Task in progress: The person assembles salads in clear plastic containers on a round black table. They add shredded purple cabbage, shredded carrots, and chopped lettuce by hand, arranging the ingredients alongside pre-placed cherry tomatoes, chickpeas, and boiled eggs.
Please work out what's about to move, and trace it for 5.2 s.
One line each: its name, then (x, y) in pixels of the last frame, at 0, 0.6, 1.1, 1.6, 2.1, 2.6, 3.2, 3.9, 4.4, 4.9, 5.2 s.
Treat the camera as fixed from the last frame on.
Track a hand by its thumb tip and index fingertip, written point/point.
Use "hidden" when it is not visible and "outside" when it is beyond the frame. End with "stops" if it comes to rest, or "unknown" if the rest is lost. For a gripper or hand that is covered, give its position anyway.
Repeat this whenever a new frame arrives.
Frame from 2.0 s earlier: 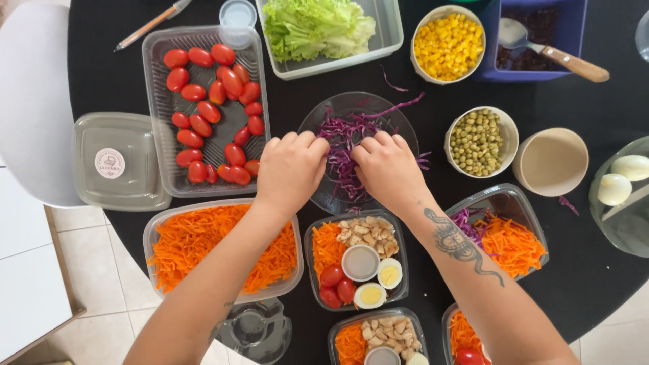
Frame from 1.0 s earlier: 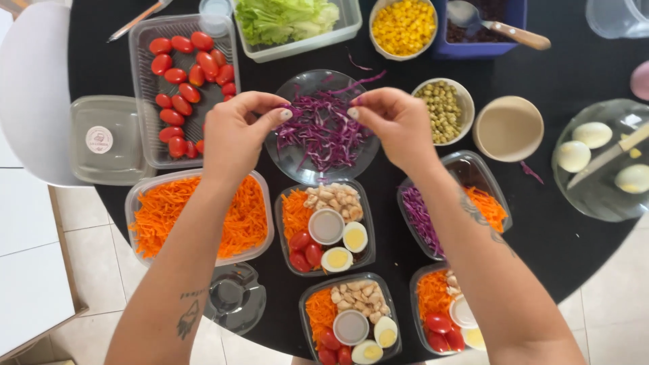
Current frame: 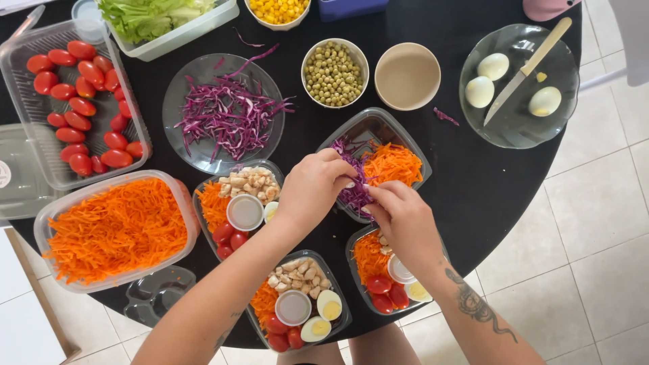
bunch of green lettuce leaves: (154, 15) (154, 15) (154, 15) (154, 15) (154, 15) (154, 15) (154, 15) outside (160, 12) (172, 8) (186, 14)
clear square container with cabbage and carrots: (373, 162) (373, 162) (373, 162) (373, 162) (373, 162) (360, 170) (362, 172) (362, 181) stops
left hand: (347, 179)/(351, 174) (355, 193)/(356, 187) (348, 190)/(352, 174) (374, 177)/(374, 163) (378, 153)/(380, 143) (390, 171)/(379, 164) (376, 170)/(381, 170) (119, 11)/(136, 0) outside outside outside
right hand: (369, 205)/(367, 190) (371, 197)/(367, 193) (409, 203)/(404, 193) (397, 181)/(393, 167) (411, 204)/(398, 179) (413, 189)/(410, 170) (419, 206)/(405, 191) (311, 124)/(304, 110) outside outside (173, 28)/outside

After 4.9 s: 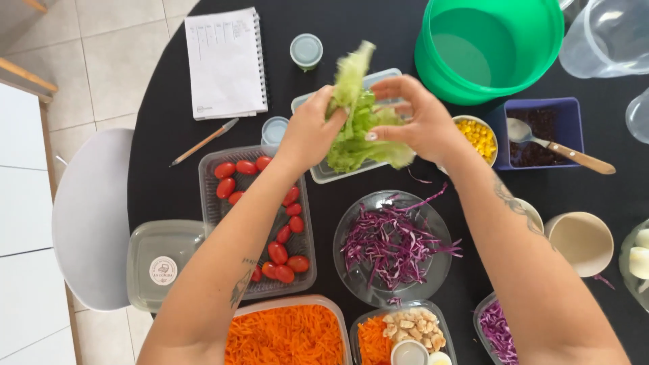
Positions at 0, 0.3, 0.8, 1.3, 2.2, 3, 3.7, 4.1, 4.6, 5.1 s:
bunch of green lettuce leaves: (370, 137) (368, 135) (390, 116) (397, 121) (348, 111) outside outside outside outside outside
pale green lettuce leaf: (351, 77) (325, 90) (320, 109) (350, 142) stops
left hand: (342, 110)/(346, 93) (319, 108)/(321, 85) (333, 124)/(314, 112) (379, 134)/(380, 105) (387, 86)/(363, 87) (466, 360)/outside outside outside outside outside
right hand: (369, 134)/(375, 81) (381, 162)/(380, 116) (414, 129)/(411, 99) (403, 125)/(402, 103) (376, 158)/(371, 134) outside outside outside outside outside

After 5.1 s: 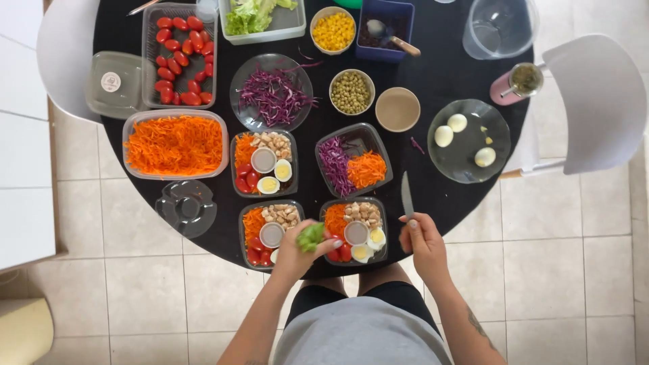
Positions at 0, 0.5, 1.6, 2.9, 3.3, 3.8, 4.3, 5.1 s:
knife with cream handle: (409, 209) (378, 136) (366, 125) (364, 123) (364, 126) (366, 126) (362, 123) (364, 131)
bunch of green lettuce leaves: (310, 237) (366, 158) (363, 149) (354, 150) (353, 154) (353, 149) (358, 146) (343, 158)
left hand: (338, 244)/(328, 235) (377, 165)/(373, 165) (360, 155)/(361, 161) (354, 152)/(350, 164) (357, 148)/(348, 157) (364, 158)/(353, 155) (355, 158)/(352, 154) (355, 169)/(342, 164)
right hand: (413, 220)/(400, 222) (363, 167)/(381, 169) (354, 145)/(364, 165) (357, 142)/(360, 164) (359, 142)/(364, 164) (351, 155)/(366, 164) (360, 144)/(357, 164) (344, 165)/(361, 164)

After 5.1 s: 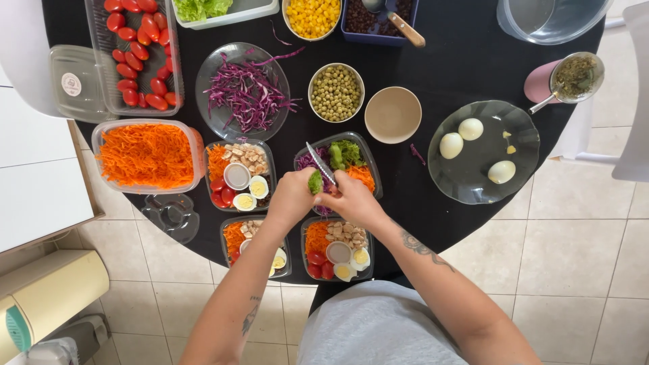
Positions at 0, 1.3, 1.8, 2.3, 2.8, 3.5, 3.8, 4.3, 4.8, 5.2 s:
knife with cream handle: (327, 171) (321, 169) (313, 164) (327, 171) (321, 165) (325, 160) (324, 162) (327, 156) (324, 160) (325, 167)
bunch of green lettuce leaves: (316, 182) (319, 184) (322, 171) (314, 179) (328, 179) (323, 175) (328, 173) (331, 169) (333, 163) (328, 172)
left hand: (329, 196)/(315, 188) (321, 192)/(312, 195) (317, 181)/(315, 187) (319, 181)/(307, 182) (328, 192)/(321, 193) (323, 176)/(318, 180) (326, 181)/(318, 164) (325, 184)/(324, 183) (324, 185)/(325, 182) (320, 181)/(318, 183)
right hand: (311, 200)/(334, 193) (308, 198)/(331, 194) (320, 172)/(327, 200) (319, 186)/(335, 193) (320, 187)/(336, 188) (335, 159)/(341, 191) (329, 173)/(337, 190) (337, 167)/(331, 180) (333, 166)/(330, 194) (337, 164)/(342, 195)

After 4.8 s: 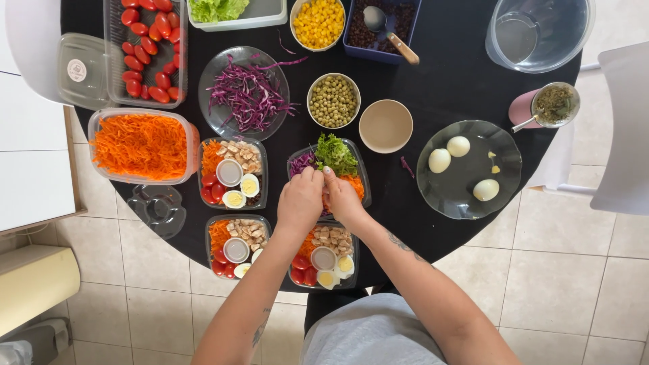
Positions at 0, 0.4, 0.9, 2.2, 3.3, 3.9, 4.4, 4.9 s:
knife with cream handle: (318, 162) (319, 166) (316, 163) (315, 166) (318, 170) (330, 177) (331, 183) (349, 160)
left hand: (316, 186)/(317, 183) (312, 180)/(310, 183) (310, 176)/(312, 179) (314, 179)/(317, 185) (313, 177)/(313, 180) (313, 175)/(313, 175) (315, 173)/(310, 171) (311, 146)/(315, 133)
right hand: (327, 169)/(322, 197) (331, 164)/(333, 195) (323, 165)/(325, 194) (323, 170)/(316, 194) (323, 169)/(329, 193) (330, 166)/(338, 190) (338, 161)/(327, 196) (345, 187)/(351, 175)

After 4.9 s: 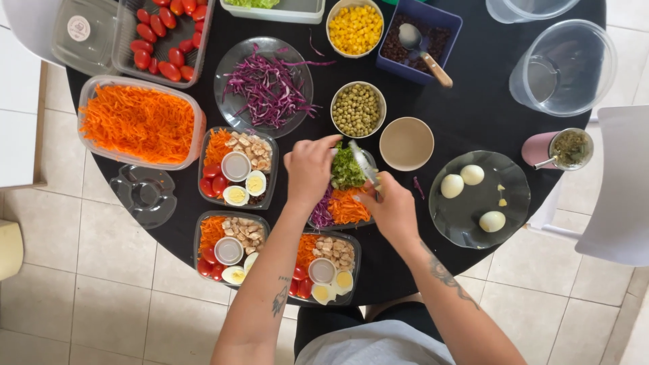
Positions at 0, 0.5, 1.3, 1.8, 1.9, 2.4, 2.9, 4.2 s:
knife with cream handle: (369, 172) (361, 169) (361, 165) (367, 175) (374, 170) (370, 166) (385, 142) (349, 206)
pale green lettuce leaf: (253, 3) (253, 3) (253, 3) (253, 3) (253, 3) outside outside (267, 235)
left hand: (332, 151)/(338, 139) (346, 179)/(344, 166) (342, 176)/(340, 169) (343, 180)/(333, 172) (329, 175)/(322, 171) outside outside (282, 217)/(290, 226)
right hand: (361, 200)/(369, 188) (357, 184)/(364, 174) (366, 177)/(368, 166) (365, 182)/(367, 159) (369, 183)/(360, 156) (367, 171)/(369, 153) (359, 146)/(373, 152) (311, 221)/(308, 202)

